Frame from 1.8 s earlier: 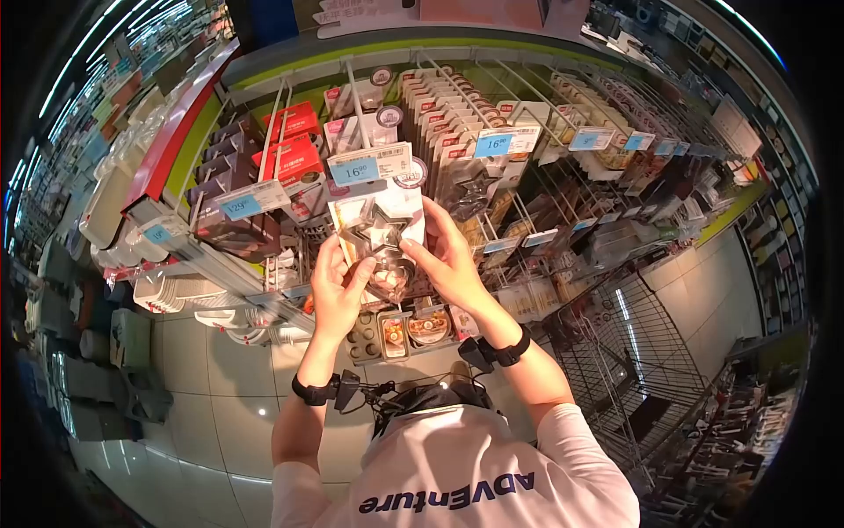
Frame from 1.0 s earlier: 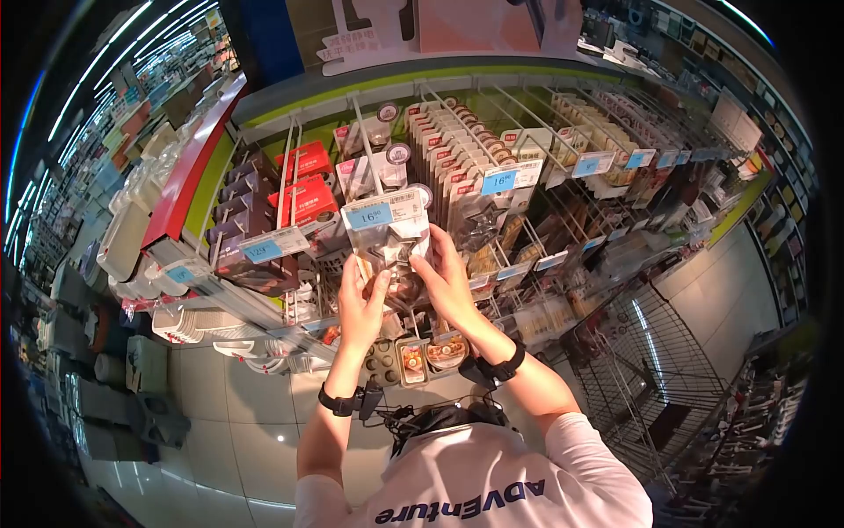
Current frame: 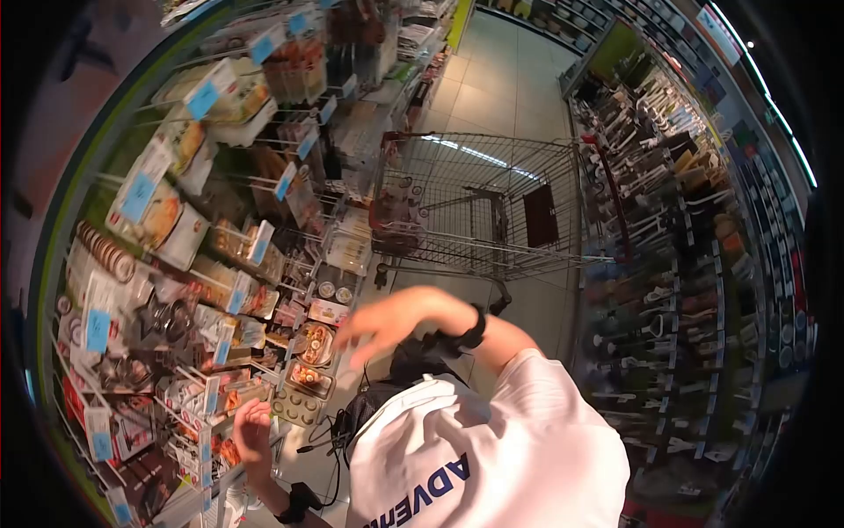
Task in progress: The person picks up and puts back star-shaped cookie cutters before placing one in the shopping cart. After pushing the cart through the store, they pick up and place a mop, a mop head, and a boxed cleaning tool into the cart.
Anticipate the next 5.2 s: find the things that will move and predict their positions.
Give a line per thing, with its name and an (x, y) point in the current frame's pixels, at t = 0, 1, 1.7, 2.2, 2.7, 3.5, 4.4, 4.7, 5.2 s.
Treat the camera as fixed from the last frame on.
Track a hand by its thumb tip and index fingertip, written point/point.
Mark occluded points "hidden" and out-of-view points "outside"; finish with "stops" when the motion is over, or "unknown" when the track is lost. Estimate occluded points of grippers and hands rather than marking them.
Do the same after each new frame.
star cookie cutter pack: hidden (394, 197) (381, 183) (238, 411) (168, 440) (153, 420) (133, 418) hidden hidden
star cookie cutter pack: hidden hidden (353, 221) (239, 462) (237, 472) (205, 456) (192, 455) (165, 439) (147, 424)
left hand: (267, 418)/(255, 401) (335, 363)/(329, 362) (373, 247)/(351, 233) (263, 462)/(240, 455) (257, 486)/(236, 469) (233, 476)/(185, 458) (203, 457)/(183, 449) (181, 443)/(160, 437) (151, 422)/(144, 418)
right hand: (357, 369)/(339, 352) (382, 205)/(391, 206) (412, 209)/(377, 192) (282, 410)/(252, 377) (215, 432)/(178, 401) (203, 409)/(160, 379) (200, 438)/(168, 408) (169, 417)/(141, 386) (154, 412)/(128, 383)

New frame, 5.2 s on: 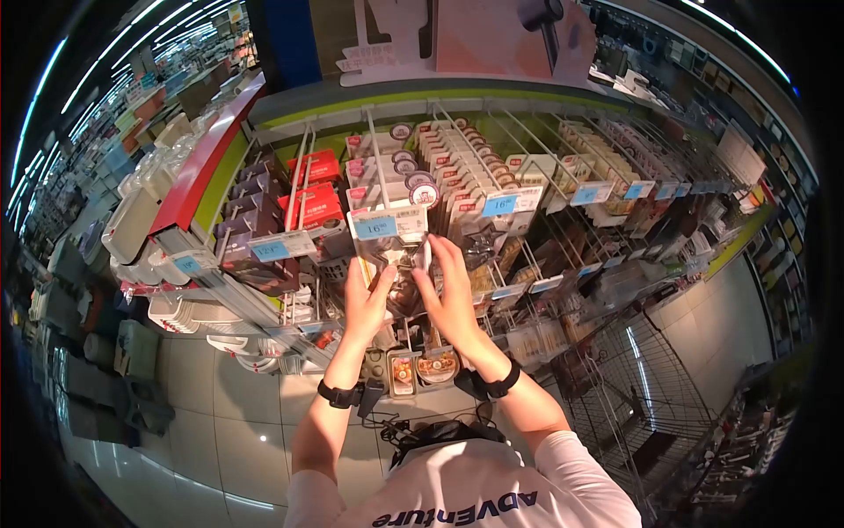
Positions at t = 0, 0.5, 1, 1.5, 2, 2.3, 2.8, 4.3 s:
star cookie cutter pack: (394, 264) (380, 235) (408, 227) hidden hidden hidden hidden hidden
star cookie cutter pack: hidden hidden hidden (586, 381) (586, 382) (601, 360) (583, 360) (522, 353)
left hand: (392, 267)/(383, 256) (389, 246)/(366, 233) (442, 369)/(449, 355) (506, 358)/(502, 353) (523, 360)/(517, 356) (533, 361)/(528, 357) (537, 365)/(531, 361) (502, 354)/(502, 345)
right hand: (420, 270)/(434, 237) (416, 325)/(419, 293) (653, 346)/(649, 340) (586, 377)/(586, 386) (585, 377)/(581, 394) (600, 357)/(601, 370) (573, 353)/(579, 364) (524, 392)/(524, 354)

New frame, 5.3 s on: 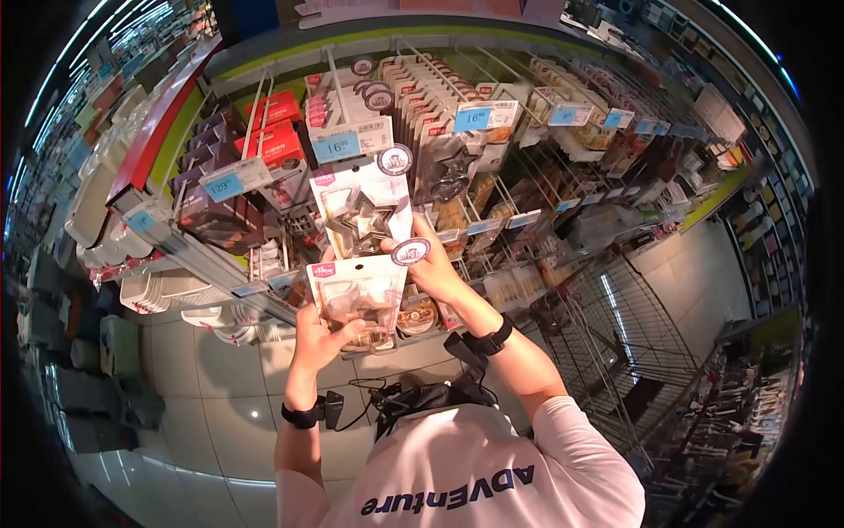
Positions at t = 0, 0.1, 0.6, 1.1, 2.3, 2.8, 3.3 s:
star cookie cutter pack: (365, 215) (365, 212) (359, 196) (359, 196) hidden hidden hidden
star cookie cutter pack: (359, 302) (358, 294) (339, 273) (330, 278) (364, 221) (362, 209) (362, 162)
left hand: (362, 322)/(349, 288) (361, 312)/(349, 281) (338, 288)/(328, 277) (333, 294)/(326, 278) (367, 236)/(351, 211) (364, 219)/(344, 193) (353, 243)/(331, 219)
right hand: (385, 249)/(387, 220) (386, 244)/(388, 215) (382, 235)/(382, 192) (381, 240)/(377, 198) (392, 228)/(404, 183) (387, 210)/(404, 168) (367, 174)/(367, 170)

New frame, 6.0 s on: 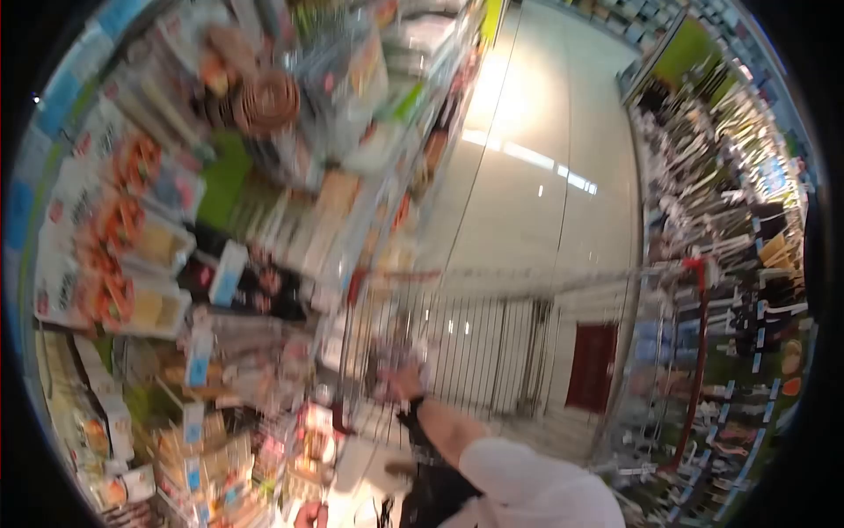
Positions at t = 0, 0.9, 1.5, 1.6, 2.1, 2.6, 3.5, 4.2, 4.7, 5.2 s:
star cookie cutter pack: (400, 367) (426, 442) outside outside hidden hidden outside (151, 527) hidden hidden
star cookie cutter pack: (388, 371) (382, 447) outside outside hidden hidden hidden hidden hidden hidden
left hand: (321, 485)/(318, 481) (314, 517)/(300, 503) outside outside outside unknown
right hand: (383, 375)/(395, 360) (398, 461)/(407, 418) outside outside unknown

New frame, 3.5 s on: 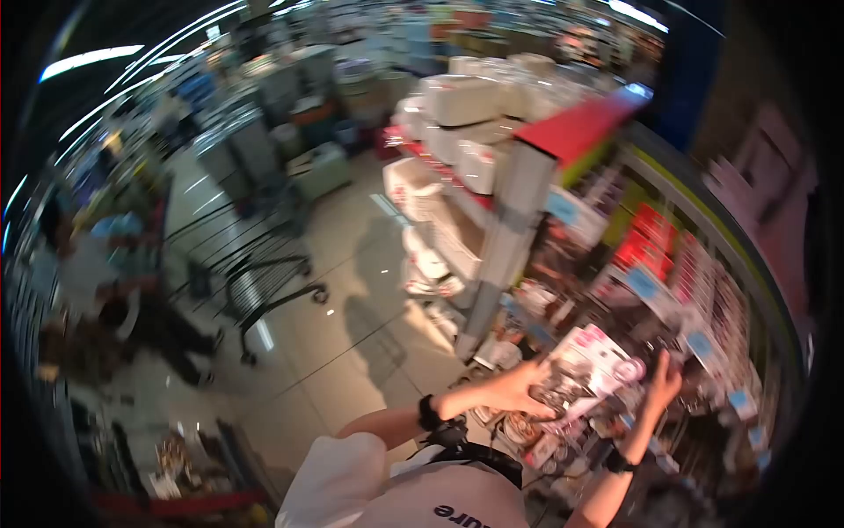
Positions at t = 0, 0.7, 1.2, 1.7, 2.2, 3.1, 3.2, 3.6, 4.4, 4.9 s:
star cookie cutter pack: (655, 350) (654, 331) (659, 340) (659, 340) hidden hidden hidden hidden hidden hidden
star cookie cutter pack: (599, 372) (579, 374) (590, 381) (628, 412) (653, 380) (674, 349) hidden hidden hidden hidden
star cookie cutter pack: (574, 379) (550, 384) (557, 390) (551, 381) (546, 378) (622, 383) (640, 383) (651, 374) (652, 350) (652, 350)
left hand: (552, 414)/(564, 369) (532, 427)/(542, 366) (540, 423)/(550, 380) (544, 423)/(559, 392) (532, 421)/(554, 383) (600, 416)/(616, 374) (615, 417)/(632, 373) (630, 404)/(645, 360) (631, 388)/(644, 359) (611, 481)/(613, 478)
right hand: (666, 354)/(662, 354) (669, 339)/(671, 332) (631, 404)/(635, 385) (643, 422)/(663, 403) (671, 388)/(687, 369) (648, 403)/(667, 386) (642, 407)/(679, 390) (654, 395)/(686, 379) (630, 450)/(654, 436) outside

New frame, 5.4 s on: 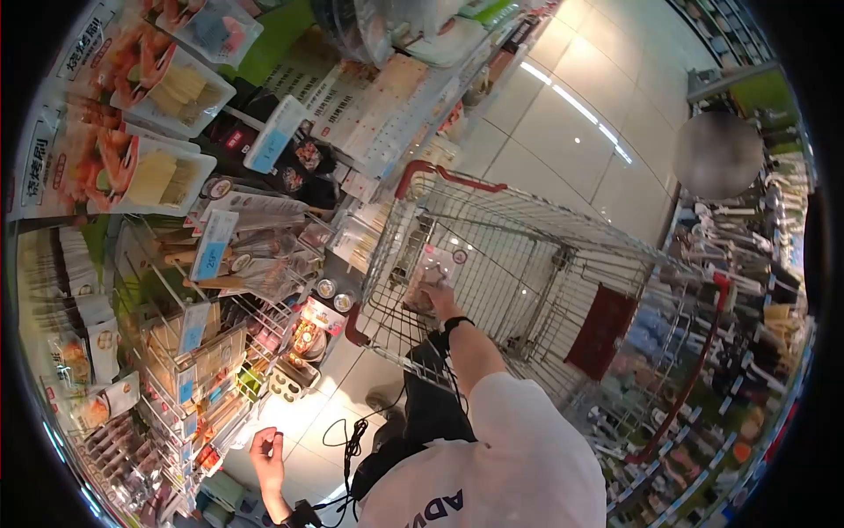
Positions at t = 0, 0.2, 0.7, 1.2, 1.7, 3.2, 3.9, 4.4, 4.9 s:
star cookie cutter pack: (434, 277) (432, 276) (425, 275) (445, 262) outside outside (155, 527) stops
left hand: (279, 437)/(276, 433) (283, 433)/(279, 429) (295, 446)/(290, 441) (278, 470)/(273, 462) outside outside/(152, 526) (162, 512)/(147, 515) outside outside
right hand: (419, 288)/(426, 286) (422, 284)/(437, 286) (428, 288)/(430, 278) (442, 265)/(458, 247) outside outside/(144, 526) outside/(155, 524) unknown

